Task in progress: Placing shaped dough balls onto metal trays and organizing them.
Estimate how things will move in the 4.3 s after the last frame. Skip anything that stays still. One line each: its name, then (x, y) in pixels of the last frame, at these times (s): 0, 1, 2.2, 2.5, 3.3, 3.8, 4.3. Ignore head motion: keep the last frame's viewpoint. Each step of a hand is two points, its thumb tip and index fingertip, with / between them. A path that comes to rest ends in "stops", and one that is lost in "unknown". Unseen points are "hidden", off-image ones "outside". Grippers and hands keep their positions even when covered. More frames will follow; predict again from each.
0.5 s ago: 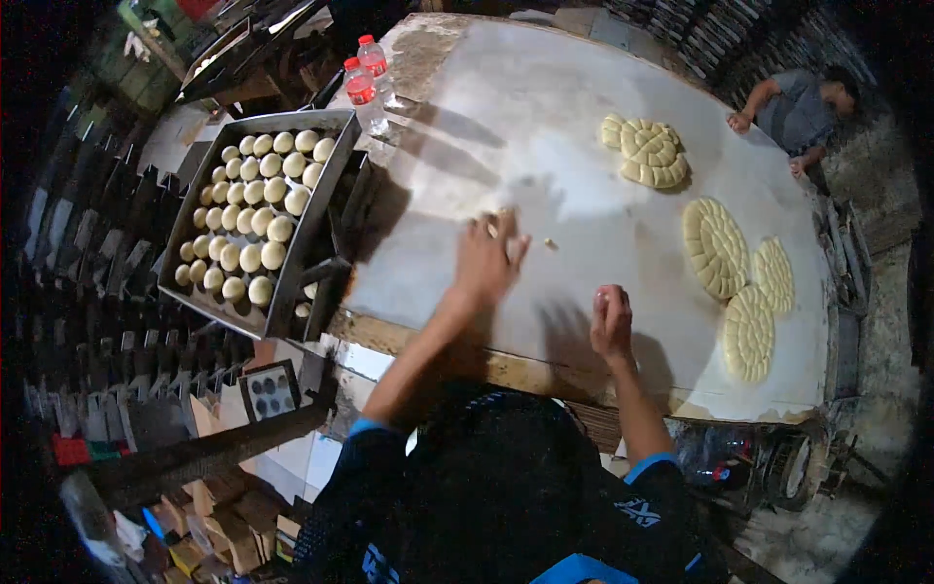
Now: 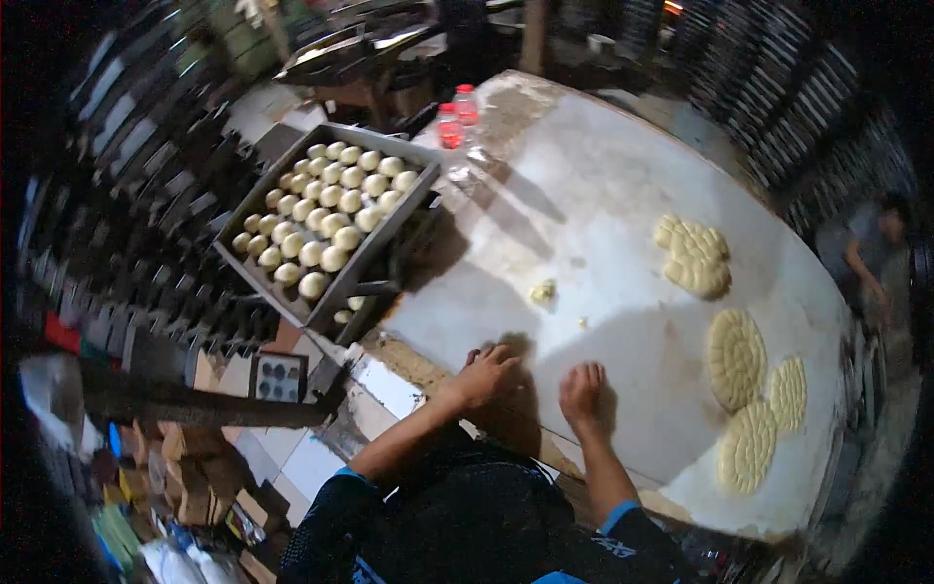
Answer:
metal tray of dough balls: (328, 222) (328, 222) (502, 290) (592, 203) (578, 136) (578, 136) hidden
metal tray of dough balls: (365, 296) (365, 296) (365, 296) (365, 296) (365, 296) (289, 212) (389, 132)
round dough ball: (564, 358) (393, 276) (421, 377) hidden hidden hidden hidden
round dough ball: (462, 279) (279, 259) (411, 343) hidden hidden hidden hidden
left hand: (507, 377)/(518, 354) (284, 274)/(266, 257) (370, 357)/(380, 312) (433, 278)/(417, 211) (319, 453)/(312, 450) (255, 281)/(270, 283) (255, 263)/(264, 264)
right hand: (581, 380)/(585, 376) (343, 275)/(342, 247) (640, 398)/(633, 398) (678, 303)/(674, 315) (551, 179)/(547, 178) (405, 250)/(403, 244) (549, 308)/(555, 299)

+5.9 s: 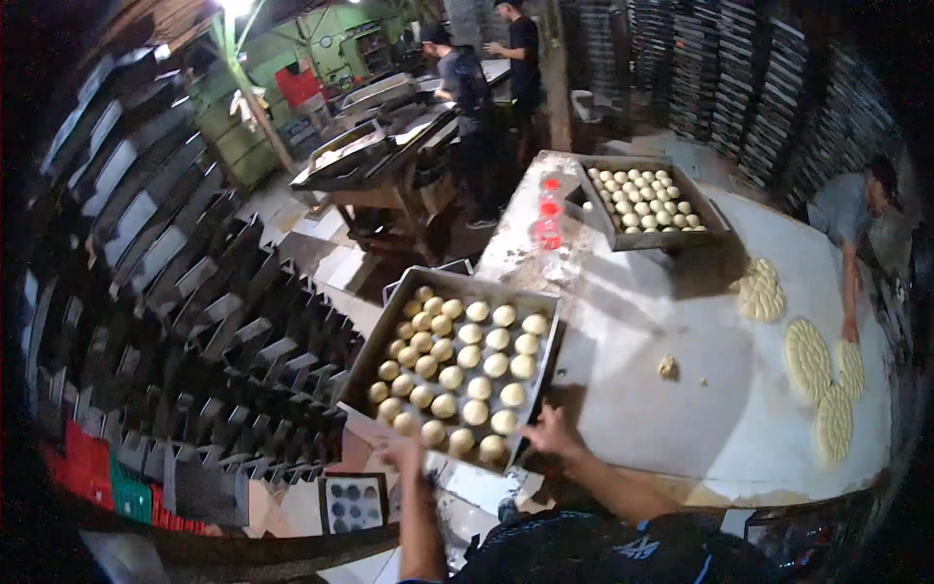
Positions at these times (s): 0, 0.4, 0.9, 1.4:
metal tray of dough balls: (455, 368) (441, 367) (555, 274) (660, 198)
left hand: (416, 418)/(380, 429) (401, 426)/(408, 429) (470, 383)/(468, 377) (630, 209)/(589, 204)
right hand: (525, 430)/(543, 402) (490, 409)/(510, 358) (624, 409)/(661, 352) (708, 247)/(709, 248)

